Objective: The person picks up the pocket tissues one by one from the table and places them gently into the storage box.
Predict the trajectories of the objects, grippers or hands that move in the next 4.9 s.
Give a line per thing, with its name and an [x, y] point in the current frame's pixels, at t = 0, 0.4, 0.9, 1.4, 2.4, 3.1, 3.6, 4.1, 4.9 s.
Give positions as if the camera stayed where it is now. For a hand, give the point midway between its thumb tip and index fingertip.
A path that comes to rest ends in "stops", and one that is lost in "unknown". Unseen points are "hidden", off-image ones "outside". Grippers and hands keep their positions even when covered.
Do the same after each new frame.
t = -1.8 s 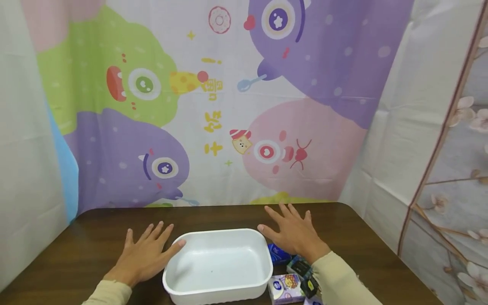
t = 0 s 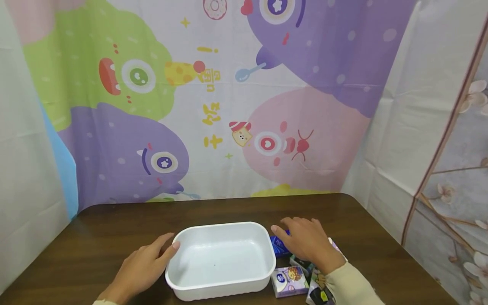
left hand: [179, 233] [177, 239] [182, 244] [183, 248] [186, 253] stops
right hand: [273, 222] [275, 225] [278, 229] [278, 230] [281, 228] [286, 232] [289, 238] [290, 236] [292, 235]

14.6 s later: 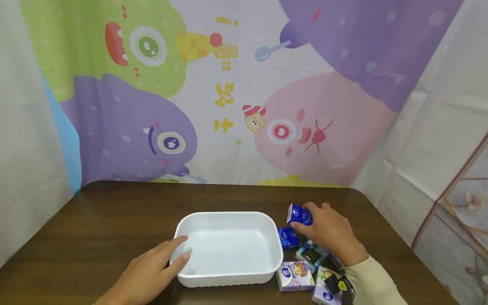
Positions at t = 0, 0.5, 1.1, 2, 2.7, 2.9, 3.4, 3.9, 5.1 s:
dark blue pocket tissue pack: [302, 216] [298, 215] [292, 215] [285, 218] [281, 222] [281, 224] [279, 223] [275, 223] [262, 232]
right hand: [293, 214] [289, 212] [283, 212] [276, 215] [273, 219] [273, 222] [272, 222] [269, 223] [255, 230]

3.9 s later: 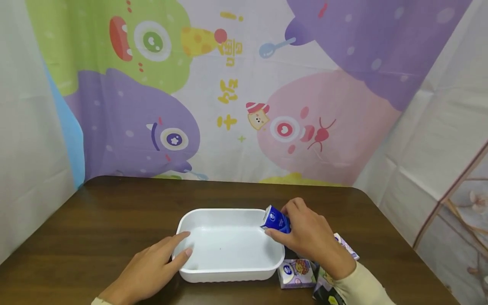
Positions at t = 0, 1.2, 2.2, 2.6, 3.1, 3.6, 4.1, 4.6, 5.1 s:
dark blue pocket tissue pack: [278, 220] [264, 229] [259, 234] [257, 237] [256, 240] [256, 243] stops
right hand: [271, 220] [258, 227] [252, 233] [249, 234] [247, 236] [246, 239] stops

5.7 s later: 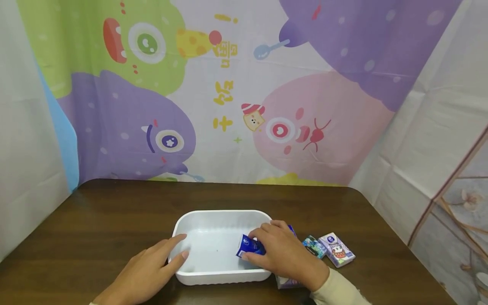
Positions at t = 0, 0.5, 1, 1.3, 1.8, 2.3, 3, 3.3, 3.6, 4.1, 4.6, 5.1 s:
dark blue pocket tissue pack: [252, 248] [250, 256] stops

